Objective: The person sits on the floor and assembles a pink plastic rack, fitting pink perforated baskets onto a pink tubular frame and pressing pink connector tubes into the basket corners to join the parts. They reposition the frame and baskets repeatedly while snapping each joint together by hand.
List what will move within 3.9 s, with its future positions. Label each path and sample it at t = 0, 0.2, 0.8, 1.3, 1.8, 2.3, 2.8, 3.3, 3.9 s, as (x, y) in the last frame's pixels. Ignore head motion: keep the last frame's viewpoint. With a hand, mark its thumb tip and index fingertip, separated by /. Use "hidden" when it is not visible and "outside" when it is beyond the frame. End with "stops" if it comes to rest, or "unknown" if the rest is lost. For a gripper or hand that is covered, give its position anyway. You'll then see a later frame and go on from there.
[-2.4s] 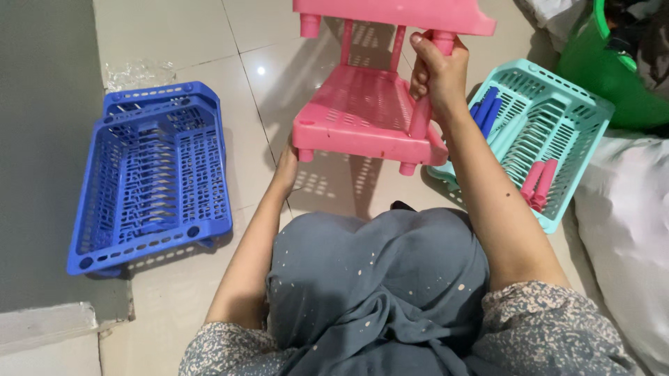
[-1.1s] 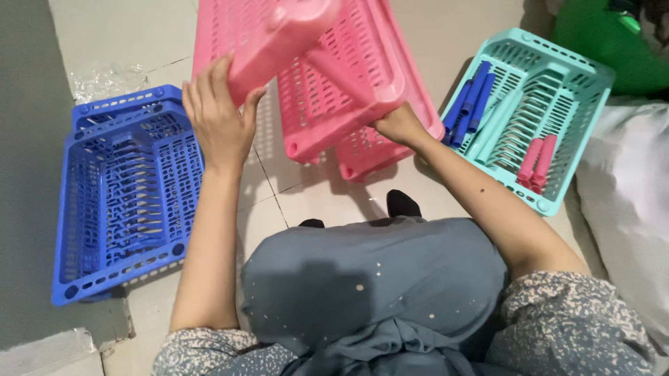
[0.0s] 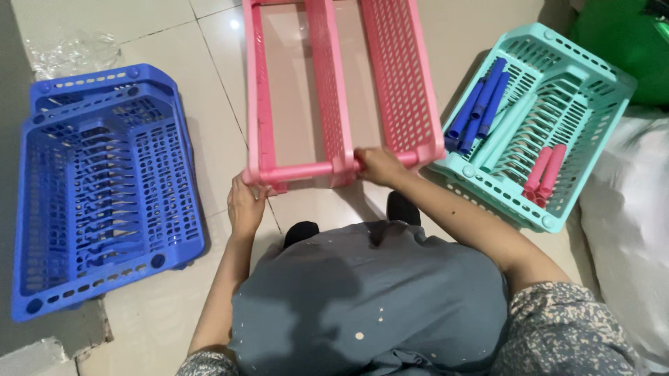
pink three-tier plastic rack: (334, 89) (337, 89) (338, 77) (334, 94) (340, 97) (337, 100) (334, 101) (334, 103) (328, 99)
pink connector tube: (297, 171) (298, 175) hidden hidden (285, 142) stops
left hand: (269, 188)/(249, 173) (261, 193)/(240, 167) (343, 167)/(359, 130) (357, 152)/(361, 125) (346, 148)/(351, 127) (355, 147)/(353, 124) (349, 150)/(346, 129) (353, 152)/(343, 130) (330, 151)/(328, 131)
right hand: (357, 175)/(360, 159) (360, 180)/(360, 164) (364, 189)/(363, 176) (363, 173)/(366, 171) (357, 160)/(353, 150) (357, 172)/(356, 172) (353, 162)/(353, 152) (348, 174)/(348, 174) (353, 167)/(353, 155)

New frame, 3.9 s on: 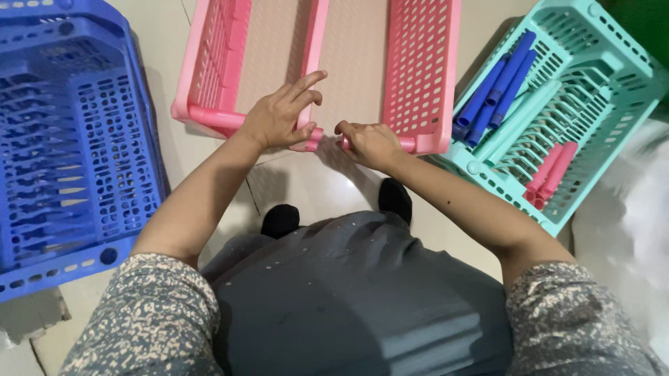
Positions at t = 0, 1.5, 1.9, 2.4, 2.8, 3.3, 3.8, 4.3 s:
pink connector tube: (378, 143) (371, 137) stops
left hand: (314, 126)/(313, 102) (332, 121)/(326, 82) (384, 153)/(371, 132) (390, 156)/(369, 151) (385, 143)/(380, 134) (392, 155)/(379, 155) (388, 144)/(380, 133) (388, 154)/(376, 151)
right hand: (341, 145)/(342, 131) (415, 82)/(457, 37) (413, 75)/(456, 27) (424, 71)/(448, 29) (426, 71)/(442, 33) (425, 65)/(442, 31) (424, 67)/(438, 32) (427, 65)/(443, 26)

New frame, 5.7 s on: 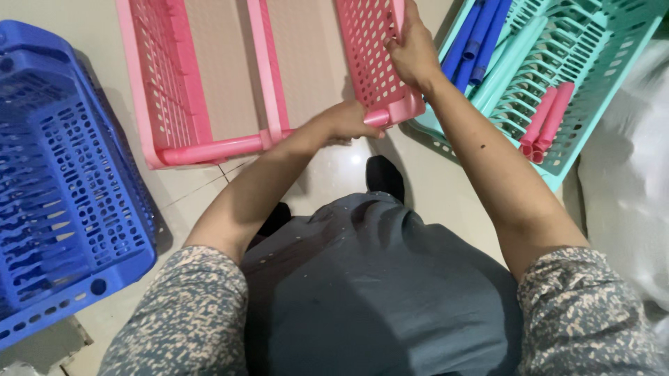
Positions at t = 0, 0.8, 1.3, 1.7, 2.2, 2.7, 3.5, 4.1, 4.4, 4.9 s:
pink three-tier plastic rack: (269, 67) (271, 77) (272, 73) (275, 71) (281, 53) (288, 40) (288, 40) (288, 40) (288, 40) (263, 63)
pink connector tube: (350, 125) (361, 129) (354, 128) (347, 151) (366, 165) (382, 169) (463, 138) (554, 133) (561, 128) (538, 123)
left hand: (384, 138)/(372, 132) (391, 139)/(377, 131) (389, 128)/(376, 122) (369, 147)/(367, 144) (397, 173)/(389, 162) (401, 177)/(389, 160) (406, 195)/(399, 189) (395, 203)/(392, 201) (365, 195)/(366, 187) (192, 122)/(137, 83)
right hand: (388, 37)/outside (393, 46)/(397, 2) (395, 47)/outside (406, 42)/outside (394, 34)/(403, 0) (465, 99)/(460, 93) (516, 135)/(503, 141) (544, 140)/(549, 143) (536, 137)/(550, 135) (478, 123)/(493, 111)

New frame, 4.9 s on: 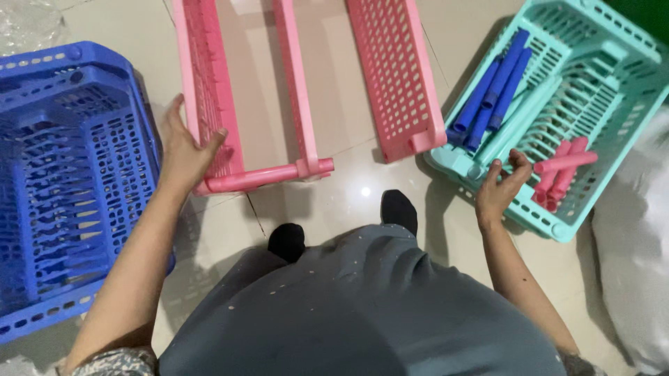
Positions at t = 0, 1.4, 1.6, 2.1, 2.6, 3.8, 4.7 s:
pink three-tier plastic rack: (298, 86) (327, 90) (327, 92) (324, 86) (333, 84) (333, 95) (337, 92)
pink connector tube: (253, 179) (311, 159) (315, 157) stops
left hand: (225, 133)/(181, 94) (264, 123)/(225, 88) (262, 124)/(225, 86) (263, 131)/(229, 85) (262, 131)/(228, 82) (255, 134)/(225, 84) (253, 135)/(222, 84)
right hand: (497, 162)/(514, 153) (286, 180)/(289, 172) (292, 169)/(298, 166) (287, 192)/(292, 187) (295, 172)/(279, 158) (294, 173)/(280, 161) (306, 162)/(299, 155)

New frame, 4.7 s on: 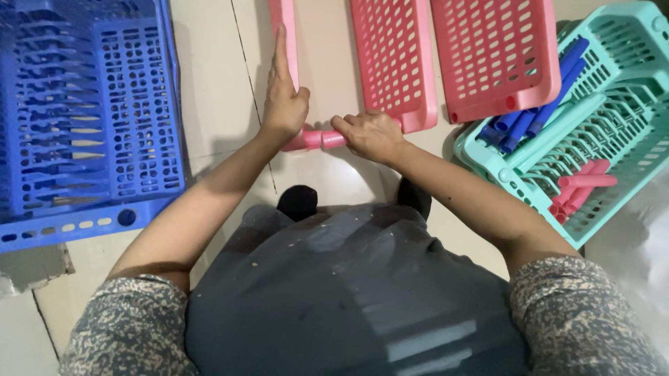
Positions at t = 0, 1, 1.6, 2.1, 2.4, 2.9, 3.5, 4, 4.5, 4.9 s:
pink three-tier plastic rack: (399, 63) (397, 47) (391, 35) (392, 32) stops
pink connector tube: (361, 135) (351, 136) (357, 122) (357, 116) (356, 116) (358, 115) (358, 115) (356, 112) (359, 115) (353, 115)
left hand: (297, 95)/(278, 29) (323, 80)/(319, 29) (387, 143)/(375, 138) (386, 126)/(373, 125) (392, 121)/(379, 111) (387, 127)/(377, 126) (386, 125)/(377, 118) (387, 117)/(378, 102) (397, 125)/(382, 122) (385, 108)/(383, 97)
right hand: (347, 135)/(341, 126) (365, 112)/(366, 76) (400, 50)/outside (408, 48)/outside (410, 46)/outside (410, 42)/outside (409, 42)/outside (411, 40)/outside (409, 35)/outside (408, 40)/outside

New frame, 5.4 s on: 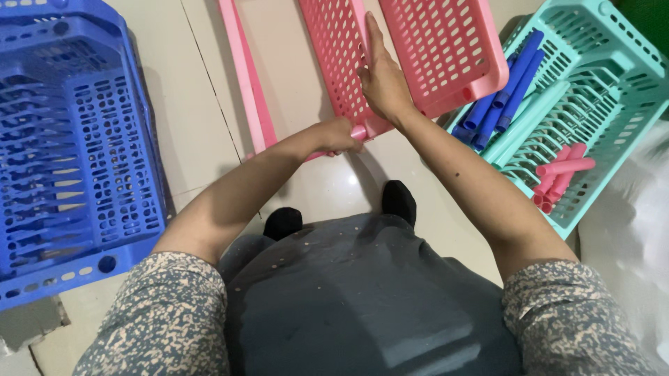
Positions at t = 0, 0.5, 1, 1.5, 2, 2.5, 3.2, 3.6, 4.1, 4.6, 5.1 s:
left hand: (360, 151)/(348, 148) (356, 152)/(348, 137) (354, 141)/(350, 136) (360, 147)/(351, 135) (349, 135)/(352, 118) (362, 148)/(349, 147) (360, 149)/(347, 151) (348, 137)/(351, 124) (348, 150)/(351, 141) (345, 137)/(347, 125) (349, 154)/(339, 153)

